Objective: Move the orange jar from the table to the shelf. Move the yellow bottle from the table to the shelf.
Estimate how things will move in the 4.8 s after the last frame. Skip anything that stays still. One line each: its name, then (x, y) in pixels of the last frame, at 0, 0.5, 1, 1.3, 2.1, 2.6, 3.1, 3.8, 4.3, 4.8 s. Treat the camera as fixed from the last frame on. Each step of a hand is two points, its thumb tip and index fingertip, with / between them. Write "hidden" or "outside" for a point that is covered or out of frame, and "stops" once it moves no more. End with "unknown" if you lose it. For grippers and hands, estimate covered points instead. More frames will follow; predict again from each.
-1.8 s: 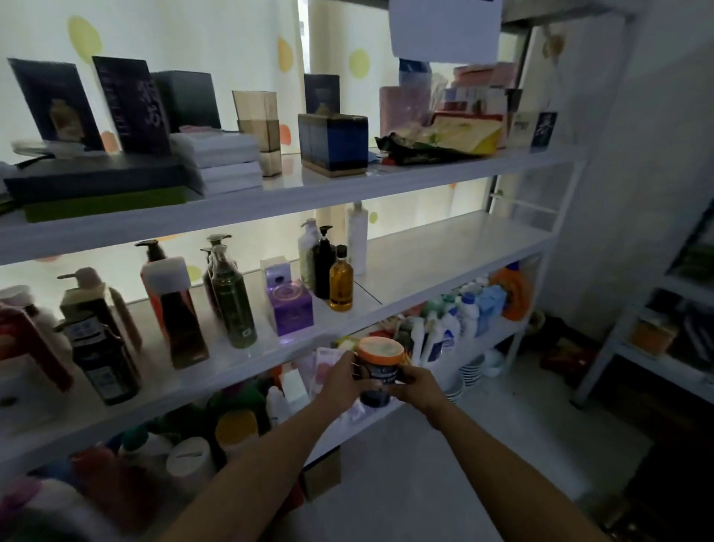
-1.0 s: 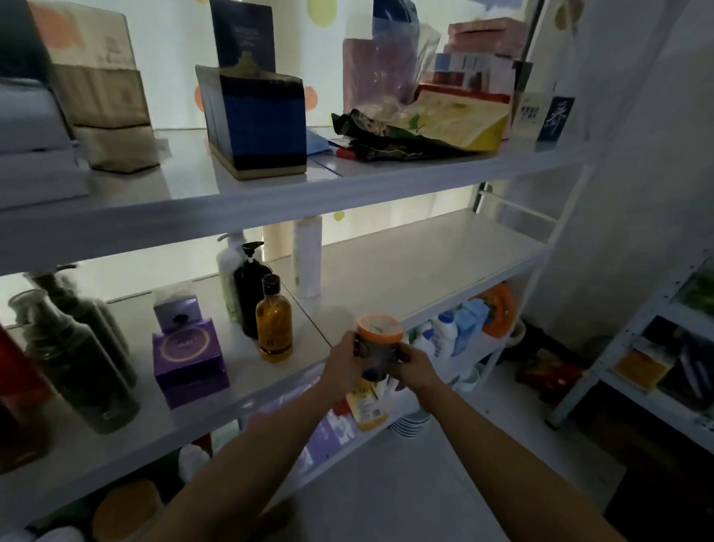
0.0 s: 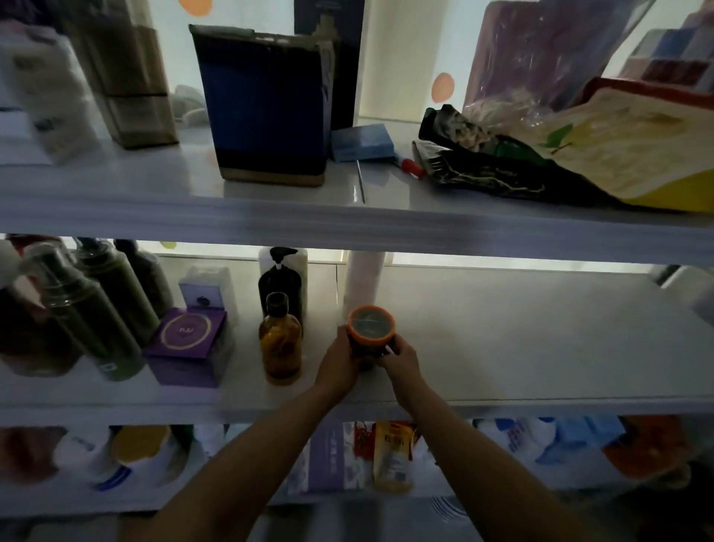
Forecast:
left hand: (370, 351)/(361, 331) (379, 366)/(362, 330) (346, 446)/(329, 379) (225, 518)/(201, 425) outside unknown
right hand: (376, 362)/(377, 333) (377, 385)/(382, 339) (342, 460)/(356, 385) (216, 529)/(234, 429) outside outside unknown

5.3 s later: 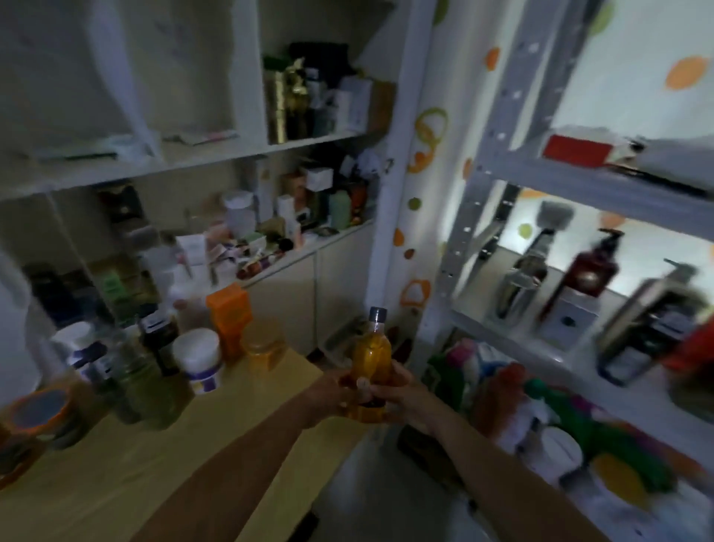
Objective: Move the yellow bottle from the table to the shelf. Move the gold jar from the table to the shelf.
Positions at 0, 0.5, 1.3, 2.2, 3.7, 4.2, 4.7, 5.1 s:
yellow bottle with black cap: (371, 370) (605, 422) outside outside outside outside stops
left hand: (375, 398)/(374, 382) (600, 465)/(614, 432) outside outside outside outside outside outside
right hand: (364, 393)/(369, 364) (608, 455)/(609, 424) outside outside outside outside outside outside

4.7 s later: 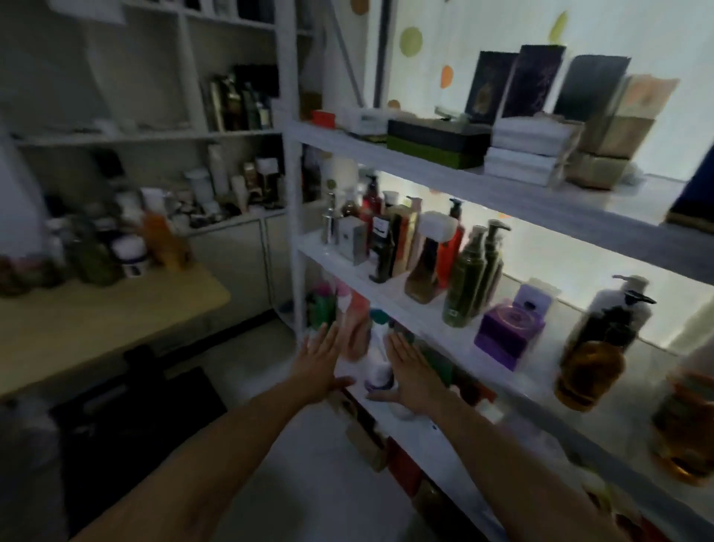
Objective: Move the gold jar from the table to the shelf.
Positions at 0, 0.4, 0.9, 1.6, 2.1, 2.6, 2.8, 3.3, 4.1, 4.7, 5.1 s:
gold jar: (175, 251) (175, 251) (175, 251) (175, 251) (175, 251) (174, 249) (177, 249) (194, 230) (305, 283) (486, 429) outside
left hand: (362, 373)/(339, 322) (166, 323)/(123, 291) (146, 255)/(104, 228) (167, 242)/(136, 224) (174, 247)/(153, 229) (183, 248)/(160, 239) (180, 247)/(161, 237) (193, 223)/(191, 217) (300, 283)/(312, 273) (489, 437)/(520, 420) outside
right hand: (359, 393)/(386, 329) (173, 341)/(199, 286) (154, 266)/(165, 225) (167, 246)/(179, 223) (176, 249)/(180, 226) (176, 254)/(176, 243) (180, 254)/(182, 247) (197, 233)/(203, 228) (303, 279)/(313, 274) (484, 418)/(513, 430) outside

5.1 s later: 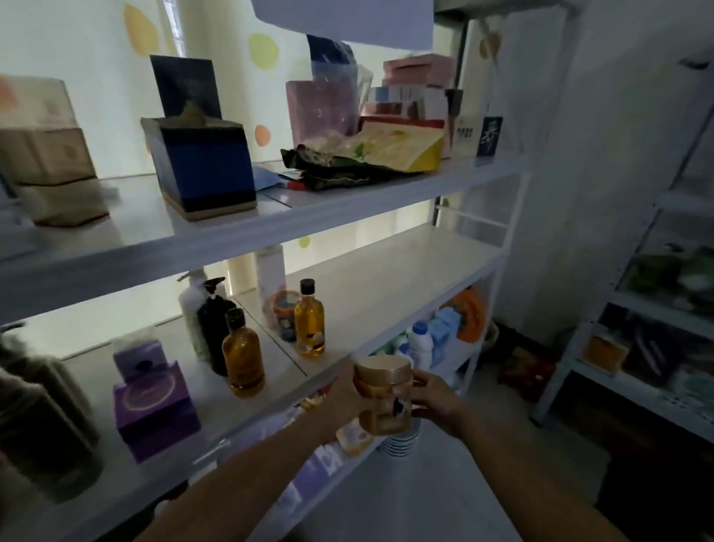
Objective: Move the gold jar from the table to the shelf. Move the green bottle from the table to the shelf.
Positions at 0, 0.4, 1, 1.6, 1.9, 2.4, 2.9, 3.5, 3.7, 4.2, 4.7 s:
gold jar: (384, 393) (389, 336) (356, 311) (352, 303) (336, 296) (317, 283) stops
left hand: (388, 407)/(375, 366) (404, 344)/(375, 320) (373, 306)/(347, 297) (377, 307)/(344, 297) (354, 312)/(332, 291) (325, 290)/(312, 280) (358, 315)/(332, 298) (341, 398)/(301, 379) (281, 482)/(220, 472) unknown
right hand: (386, 394)/(387, 376) (396, 336)/(389, 324) (372, 318)/(361, 298) (370, 313)/(364, 295) (355, 295)/(351, 284) (334, 275)/(330, 271) (352, 305)/(347, 287) (354, 402)/(324, 366) (313, 478)/(258, 439) unknown

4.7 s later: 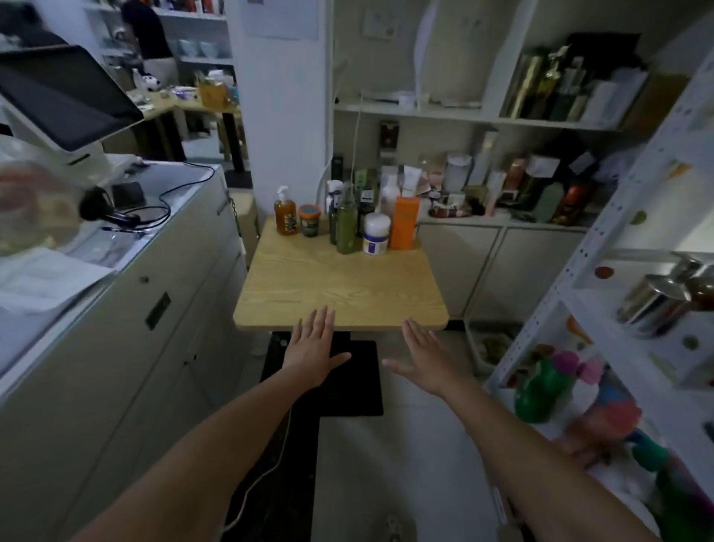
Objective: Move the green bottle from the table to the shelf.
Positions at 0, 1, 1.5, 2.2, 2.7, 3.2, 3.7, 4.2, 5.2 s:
green pump bottle: (347, 222) (347, 222) (347, 218) (348, 219) (385, 215) (515, 288) outside hidden hidden
left hand: (350, 349)/(330, 305) (338, 219)/(320, 192) (350, 213)/(344, 194) (351, 205)/(348, 196) (385, 209)/(384, 201) (499, 291)/(515, 280) outside unknown
right hand: (382, 360)/(404, 317) (345, 231)/(360, 209) (343, 219)/(349, 210) (349, 229)/(354, 224) (373, 236)/(386, 231) (486, 306)/(509, 307) outside outside unknown

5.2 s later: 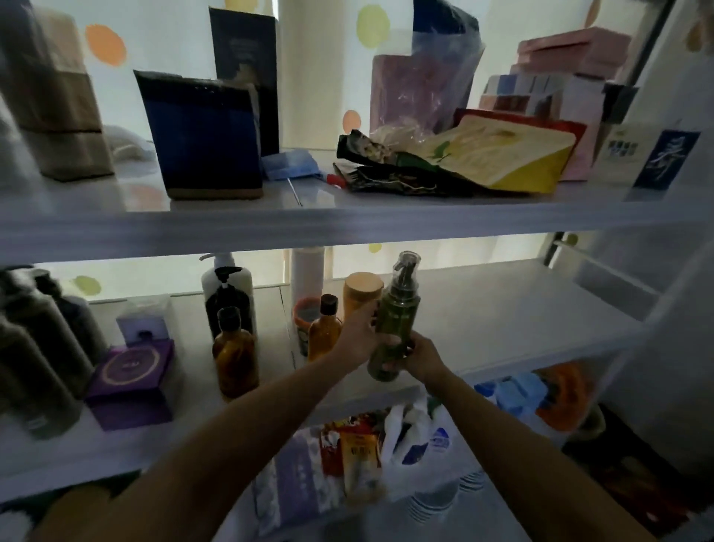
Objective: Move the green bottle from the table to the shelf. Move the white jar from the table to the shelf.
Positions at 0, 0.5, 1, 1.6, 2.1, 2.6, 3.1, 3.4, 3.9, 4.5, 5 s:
green pump bottle: (394, 321) (391, 311) (393, 304) (387, 294) (391, 291) (392, 296) hidden hidden hidden hidden hidden
left hand: (398, 341)/(391, 310) (393, 330)/(376, 301) (400, 353)/(375, 332) (385, 335)/(364, 314) (397, 328)/(379, 310) (377, 431)/(356, 379) outside unknown
right hand: (391, 359)/(393, 338) (385, 346)/(383, 330) (388, 352)/(394, 327) (384, 335)/(391, 308) (389, 335)/(397, 310) (384, 429)/(387, 372) outside unknown

